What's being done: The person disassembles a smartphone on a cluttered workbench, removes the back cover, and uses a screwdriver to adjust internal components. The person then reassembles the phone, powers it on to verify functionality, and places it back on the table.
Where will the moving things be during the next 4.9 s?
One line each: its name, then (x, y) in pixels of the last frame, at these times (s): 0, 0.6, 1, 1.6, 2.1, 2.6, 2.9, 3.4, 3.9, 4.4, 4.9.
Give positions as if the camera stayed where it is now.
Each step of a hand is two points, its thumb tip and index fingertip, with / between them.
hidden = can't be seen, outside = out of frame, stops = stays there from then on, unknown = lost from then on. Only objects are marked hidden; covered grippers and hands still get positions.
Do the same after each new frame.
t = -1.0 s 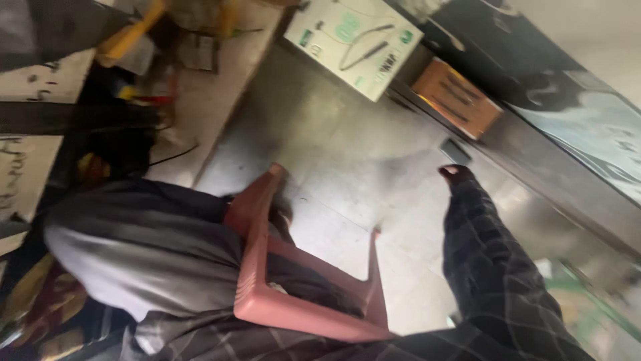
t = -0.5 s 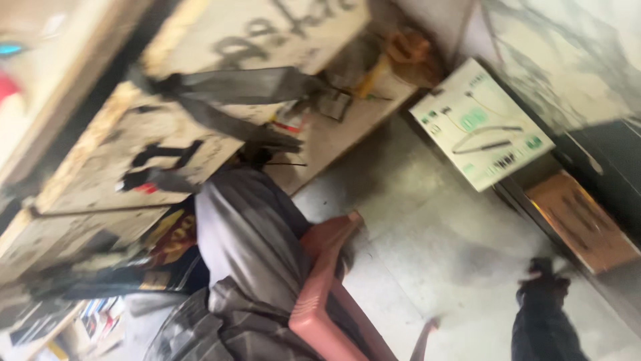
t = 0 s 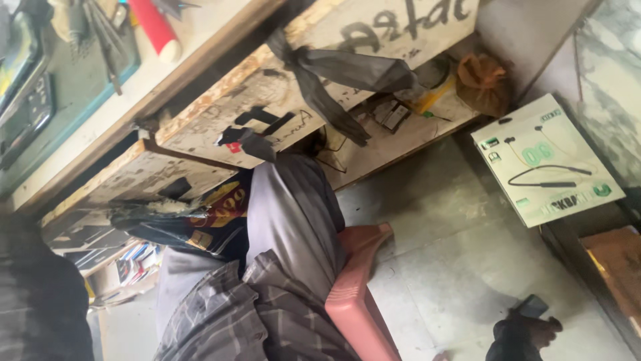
flat dark gray phone battery: (530, 308) (398, 255) (256, 276) outside outside (11, 186) (16, 177) stops
left hand: (21, 155)/(10, 146) outside outside outside outside outside outside outside outside outside outside
right hand: (473, 269)/(477, 273) (399, 242)/(399, 235) (216, 291)/(230, 275) (61, 302)/(56, 276) (139, 275)/(140, 262) (133, 272)/(135, 258) (78, 263)/(79, 249) (41, 218)/(17, 207) (31, 218)/(10, 208) (42, 221)/(22, 210) (44, 222)/(23, 211)

